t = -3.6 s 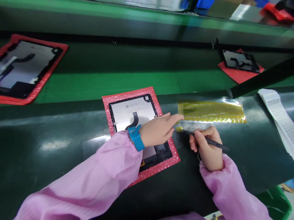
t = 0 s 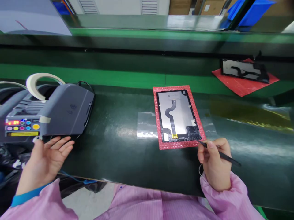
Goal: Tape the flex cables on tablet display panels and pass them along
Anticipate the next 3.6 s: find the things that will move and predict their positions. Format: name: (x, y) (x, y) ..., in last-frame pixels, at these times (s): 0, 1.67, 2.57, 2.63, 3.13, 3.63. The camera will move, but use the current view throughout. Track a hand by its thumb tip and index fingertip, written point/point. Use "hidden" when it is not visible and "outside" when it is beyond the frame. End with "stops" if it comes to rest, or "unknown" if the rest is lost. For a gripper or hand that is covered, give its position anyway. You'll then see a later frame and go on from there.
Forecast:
black tweezers: (221, 155) hidden (206, 157) (216, 158) (220, 127) (179, 105)
white tape strip: (37, 139) (57, 146) (183, 187) (186, 186) (190, 131) (169, 114)
left hand: (35, 137)/(59, 138) (65, 146)/(69, 148) (173, 180)/(173, 187) (175, 187)/(177, 193) (171, 150)/(178, 144) (170, 137)/(173, 130)

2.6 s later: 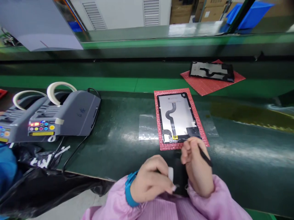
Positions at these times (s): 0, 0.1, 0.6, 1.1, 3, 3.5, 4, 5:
black tweezers: (204, 156) (214, 158) (216, 126) (178, 106) hidden (202, 83) (208, 129) (190, 120)
display panel on red bubble wrap: (212, 72) (212, 72) (212, 72) (212, 72) hidden (170, 80) (174, 115) (167, 118)
white tape strip: (170, 174) (173, 173) (186, 130) (170, 117) hidden hidden hidden (158, 72)
left hand: (170, 177)/(171, 184) (172, 182)/(174, 190) (171, 150)/(178, 145) (171, 138)/(174, 132) (171, 146)/(175, 130) (164, 101)/(168, 103) (169, 117)/(166, 110) (137, 119)/(136, 113)
right hand: (193, 144)/(189, 146) (204, 143)/(197, 145) (191, 129)/(208, 129) (166, 113)/(176, 110) unknown

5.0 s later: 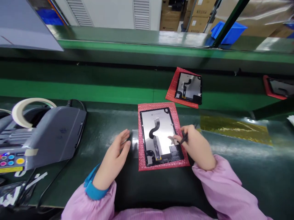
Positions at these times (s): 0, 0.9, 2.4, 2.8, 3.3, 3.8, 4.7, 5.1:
black tweezers: (184, 138) (219, 138) (200, 164) (180, 170) (179, 173) (179, 174) (189, 184) (187, 185)
small yellow tape piece: hidden hidden (173, 153) (159, 159) (159, 159) (160, 162) stops
left hand: (131, 140)/(129, 131) (193, 140)/(201, 130) (164, 139)/(172, 137) (148, 162)/(159, 157) (147, 161)/(159, 156) (148, 162)/(159, 160) (143, 175)/(148, 163) (9, 189)/(21, 187)
right hand: (178, 133)/(186, 134) (206, 130)/(209, 134) (189, 155)/(193, 163) (168, 162)/(172, 169) (164, 164)/(169, 169) (164, 165)/(168, 169) (179, 171)/(178, 170) (177, 175)/(174, 178)

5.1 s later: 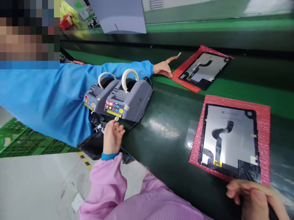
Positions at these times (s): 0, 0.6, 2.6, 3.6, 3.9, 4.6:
black tweezers: (276, 214) (267, 211) hidden (253, 132) (244, 130) (265, 130)
white tape strip: (117, 119) (119, 121) (118, 119) (217, 136) (214, 132) (212, 136)
left hand: (114, 120)/(115, 123) (120, 119)/(116, 121) (117, 121)/(117, 127) (210, 146)/(212, 147) (209, 147)/(212, 145) (206, 156)/(213, 143)

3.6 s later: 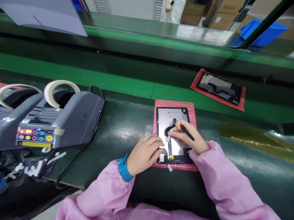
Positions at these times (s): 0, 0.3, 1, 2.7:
black tweezers: (185, 130) (181, 129) (195, 124) (208, 79)
display panel on red bubble wrap: (175, 135) (175, 135) (175, 135) (193, 91)
left hand: (163, 150)/(166, 149) (164, 150)/(167, 146) (165, 157)/(168, 144) (84, 194)/(99, 172)
right hand: (169, 132)/(182, 131) (165, 128)/(176, 129) (185, 122)/(200, 121) (200, 90)/(206, 79)

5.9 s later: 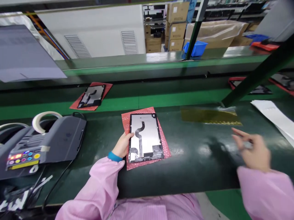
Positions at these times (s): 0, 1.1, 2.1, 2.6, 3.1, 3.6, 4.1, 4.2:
black tweezers: (247, 145) (184, 129) (169, 150) (159, 155) (155, 155) stops
display panel on red bubble wrap: (145, 137) (142, 129) stops
sheet of yellow tape pieces: (211, 116) (191, 127) (200, 130) stops
small yellow tape piece: hidden hidden (153, 146) (143, 150) stops
left hand: (137, 134)/(136, 129) (158, 140)/(165, 135) (135, 142)/(144, 139) (130, 150)/(139, 149) (132, 149)/(140, 147) (132, 150)/(141, 146) (134, 150)/(141, 154) (134, 150)/(141, 154)
right hand: (222, 133)/(232, 136) (174, 126)/(179, 129) (163, 148)/(165, 151) (150, 153)/(153, 155) (146, 155)/(150, 156) stops

